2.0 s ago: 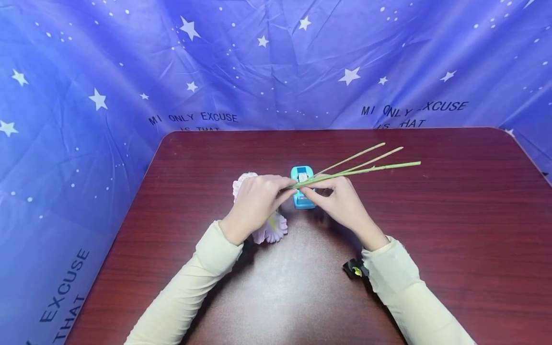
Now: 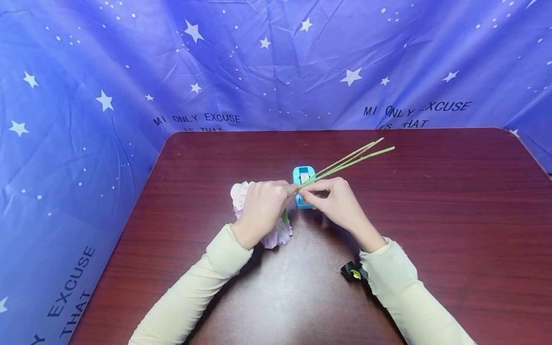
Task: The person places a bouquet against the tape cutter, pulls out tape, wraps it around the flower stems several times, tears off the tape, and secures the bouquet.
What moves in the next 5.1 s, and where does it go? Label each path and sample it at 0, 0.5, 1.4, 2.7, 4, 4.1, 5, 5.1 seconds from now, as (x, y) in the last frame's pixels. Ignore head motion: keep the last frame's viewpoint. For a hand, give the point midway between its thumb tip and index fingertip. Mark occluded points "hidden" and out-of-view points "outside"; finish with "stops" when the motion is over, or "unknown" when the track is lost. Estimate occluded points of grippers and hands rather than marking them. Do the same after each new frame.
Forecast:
bouquet of pink flowers with green stems: (298, 188) (298, 189) (297, 191) (292, 196) (292, 198) (293, 198) (294, 191) (294, 187)
left hand: (300, 193) (301, 194) (303, 194) (288, 199) (294, 197) (295, 198) (299, 188) (302, 184)

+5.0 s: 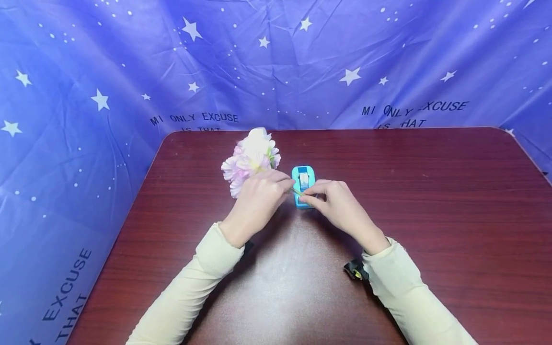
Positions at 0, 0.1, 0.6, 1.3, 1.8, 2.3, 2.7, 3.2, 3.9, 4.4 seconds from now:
bouquet of pink flowers with green stems: (293, 191) (294, 187) (296, 176) (302, 178) (301, 178) (303, 177) (304, 177) (311, 177) (325, 179) (338, 179)
left hand: (299, 188) (302, 184) (301, 180) (321, 207) (319, 209) (316, 210) (317, 211) (323, 211) (336, 211) (349, 210)
right hand: (307, 200) (308, 197) (310, 188) (307, 189) (306, 190) (308, 190) (309, 191) (315, 190) (327, 192) (340, 192)

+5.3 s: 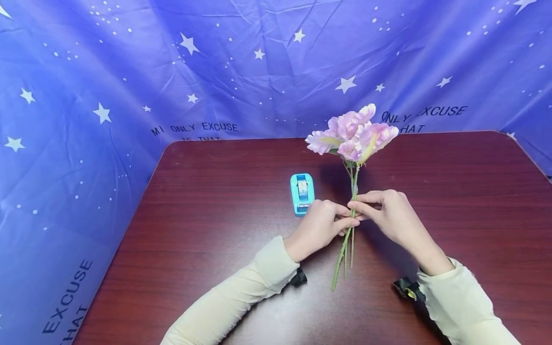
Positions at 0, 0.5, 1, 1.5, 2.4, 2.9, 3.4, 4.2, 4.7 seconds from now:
bouquet of pink flowers with green stems: (354, 192) (366, 194) (378, 193) (387, 195) (397, 194) (404, 196) (406, 200) (403, 204) (403, 205)
left hand: (367, 223) (378, 226) (390, 227) (399, 228) (412, 226) (419, 228) (422, 233) (421, 237) (422, 238)
right hand: (357, 206) (369, 207) (383, 207) (392, 208) (402, 206) (408, 208) (411, 211) (409, 216) (409, 219)

